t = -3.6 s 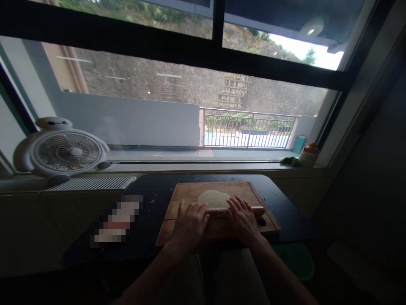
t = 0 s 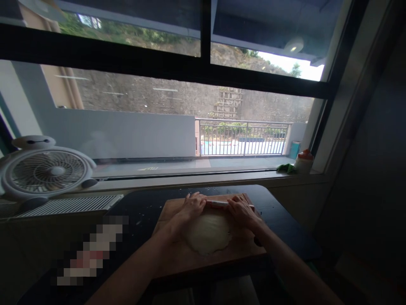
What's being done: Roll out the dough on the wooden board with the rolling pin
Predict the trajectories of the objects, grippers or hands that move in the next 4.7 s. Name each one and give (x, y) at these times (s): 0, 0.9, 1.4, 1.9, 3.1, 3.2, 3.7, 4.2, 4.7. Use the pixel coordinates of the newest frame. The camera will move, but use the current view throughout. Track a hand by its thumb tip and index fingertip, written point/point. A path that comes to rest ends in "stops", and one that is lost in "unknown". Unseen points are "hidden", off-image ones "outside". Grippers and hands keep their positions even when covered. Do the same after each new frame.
wooden rolling pin: (219, 205) (227, 211) (234, 203) stops
left hand: (203, 209)/(207, 201) (206, 216)/(209, 218) (212, 215)/(217, 206) unknown
right hand: (229, 203)/(229, 206) (239, 215)/(237, 215) (239, 208)/(233, 201) (240, 209)/(235, 203) (240, 208)/(238, 206) stops

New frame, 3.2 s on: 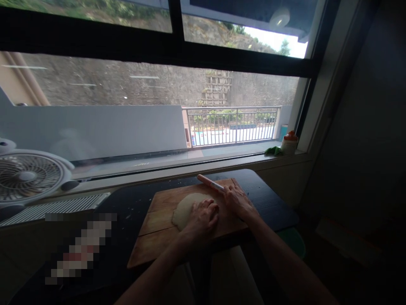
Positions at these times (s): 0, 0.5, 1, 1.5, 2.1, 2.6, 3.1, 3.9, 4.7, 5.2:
left hand: (218, 216)/(220, 210) (219, 214)/(219, 217) (215, 219)/(220, 216) (219, 218)/(219, 224) (219, 211)/(217, 213) (217, 211)/(218, 213) (218, 210)/(218, 212) (217, 216)/(222, 215) (217, 223)/(223, 219) (216, 219)/(220, 217)

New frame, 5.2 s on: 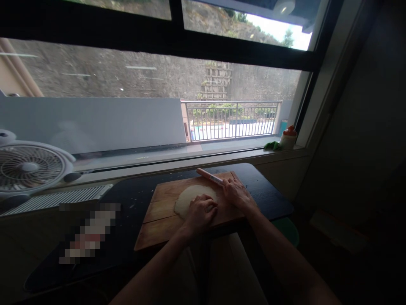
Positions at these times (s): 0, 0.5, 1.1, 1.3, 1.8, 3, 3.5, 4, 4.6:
wooden rolling pin: (221, 182) (221, 183) (220, 183) (221, 183) (220, 184) (218, 185) (196, 195) stops
left hand: (216, 209)/(219, 207) (217, 205)/(217, 205) (201, 211)/(209, 206) (195, 224)/(202, 209) (198, 222)/(203, 211) (201, 216)/(207, 206) (189, 195)/(187, 199) (190, 190)/(186, 193) (189, 188)/(185, 193)
right hand: (224, 186)/(225, 185) (225, 185)/(225, 185) (225, 186)/(224, 185) (225, 186)/(224, 186) (223, 187)/(221, 184) (222, 189)/(222, 189) (211, 182)/(211, 182) unknown

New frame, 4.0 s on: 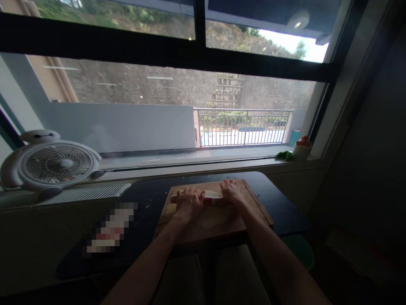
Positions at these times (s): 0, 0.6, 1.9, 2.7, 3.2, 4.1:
wooden rolling pin: (210, 200) (210, 199) (204, 212) (224, 229) (228, 239) (217, 236)
left hand: (204, 194)/(199, 196) (202, 192)/(198, 196) (198, 213)/(198, 211) (208, 263)/(221, 231) (214, 284)/(229, 250) (209, 280)/(221, 247)

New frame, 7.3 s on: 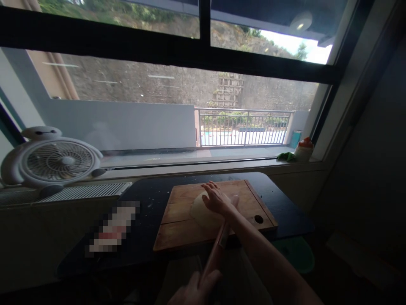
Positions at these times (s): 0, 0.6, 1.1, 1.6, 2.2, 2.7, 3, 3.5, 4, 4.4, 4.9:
wooden rolling pin: (221, 237) (205, 235) (206, 234) (207, 238) (204, 235) (195, 225) (205, 236) (195, 228) (192, 227) (200, 230) (197, 208)
right hand: (205, 194)/(203, 184) (214, 190)/(214, 187) (222, 201)/(219, 195) (227, 212)/(226, 202) (224, 211)/(224, 201) (206, 193)/(209, 188) (227, 211)/(225, 201) (204, 194)/(205, 190) (207, 193)/(208, 193) (221, 213)/(220, 204) (213, 194)/(213, 195)

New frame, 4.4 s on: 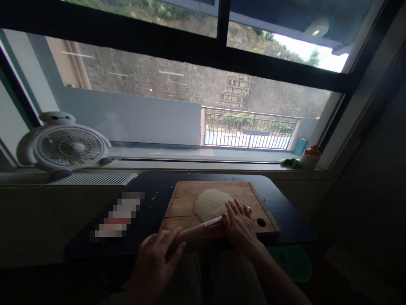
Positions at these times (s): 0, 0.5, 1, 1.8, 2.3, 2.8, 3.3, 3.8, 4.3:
wooden rolling pin: (202, 228) (201, 206) (208, 212) (208, 208) (208, 219) (209, 207) (211, 209) (207, 214) (207, 209)
left hand: (183, 246)/(181, 230) (186, 199)/(186, 202) (192, 200)/(189, 208) (196, 192)/(195, 199) (196, 207)/(193, 213) (203, 198)/(201, 195) (204, 196)/(200, 189) (192, 201)/(192, 195) (203, 188)/(200, 187)
right hand: (224, 213)/(224, 204) (217, 194)/(217, 194) (228, 198)/(227, 198) (226, 195)/(224, 197) (228, 209)/(226, 206) (225, 197)/(224, 198) (225, 199)/(225, 200) (222, 221)/(219, 211) (222, 219)/(217, 209)

